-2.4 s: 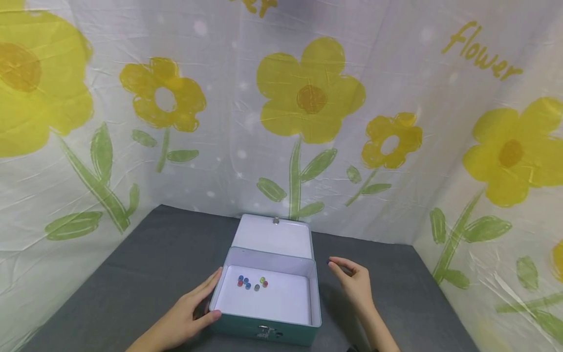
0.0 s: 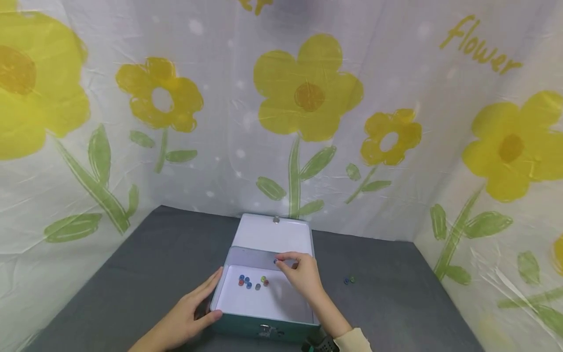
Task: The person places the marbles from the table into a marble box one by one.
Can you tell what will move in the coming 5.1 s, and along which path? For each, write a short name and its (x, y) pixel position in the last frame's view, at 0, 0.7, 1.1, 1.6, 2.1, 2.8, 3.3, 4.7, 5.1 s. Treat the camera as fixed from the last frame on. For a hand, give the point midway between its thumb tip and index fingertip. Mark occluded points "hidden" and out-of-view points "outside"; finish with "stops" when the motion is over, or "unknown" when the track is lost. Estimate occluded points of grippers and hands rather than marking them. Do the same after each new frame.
blue glass marble: (275, 261) (267, 280) stops
green glass marble: (353, 279) (353, 279) (353, 279) (353, 279) (353, 279) (353, 279) (351, 280) (346, 263) (337, 256)
right hand: (271, 259) (273, 257) (282, 259) (302, 260) (333, 261) (347, 279) (348, 278) (342, 261) (334, 255)

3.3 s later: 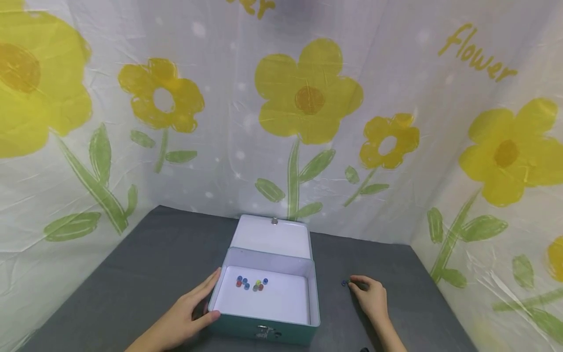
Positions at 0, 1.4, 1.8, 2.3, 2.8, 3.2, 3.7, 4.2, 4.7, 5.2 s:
green glass marble: (349, 282) (344, 264) (335, 258) (316, 255) (294, 257) (282, 256) (274, 264) (271, 269) (257, 300) (257, 300)
right hand: (345, 280) (340, 262) (332, 257) (313, 256) (291, 257) (278, 256) (270, 263) (269, 269) (273, 264) (293, 264)

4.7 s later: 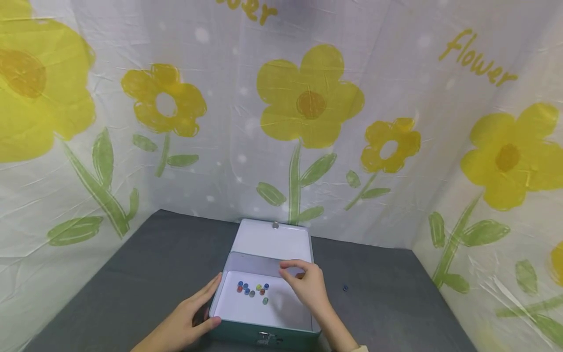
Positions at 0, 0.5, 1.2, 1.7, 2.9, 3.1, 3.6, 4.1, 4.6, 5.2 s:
blue glass marble: (345, 287) (345, 287) hidden hidden (344, 288) (344, 286) (347, 274) (345, 264) (333, 258) (304, 256)
right hand: (275, 267) (295, 268) (327, 267) (336, 276) (341, 283) (341, 282) (343, 272) (342, 262) (329, 258) (300, 257)

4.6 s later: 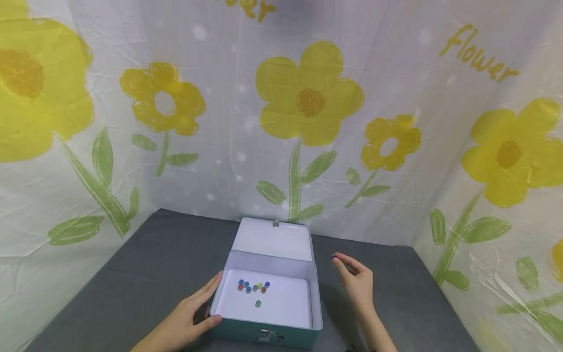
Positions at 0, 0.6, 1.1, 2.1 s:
blue glass marble: (333, 256) (305, 254) (286, 257) (275, 282)
right hand: (330, 256) (300, 255) (282, 257) (274, 265)

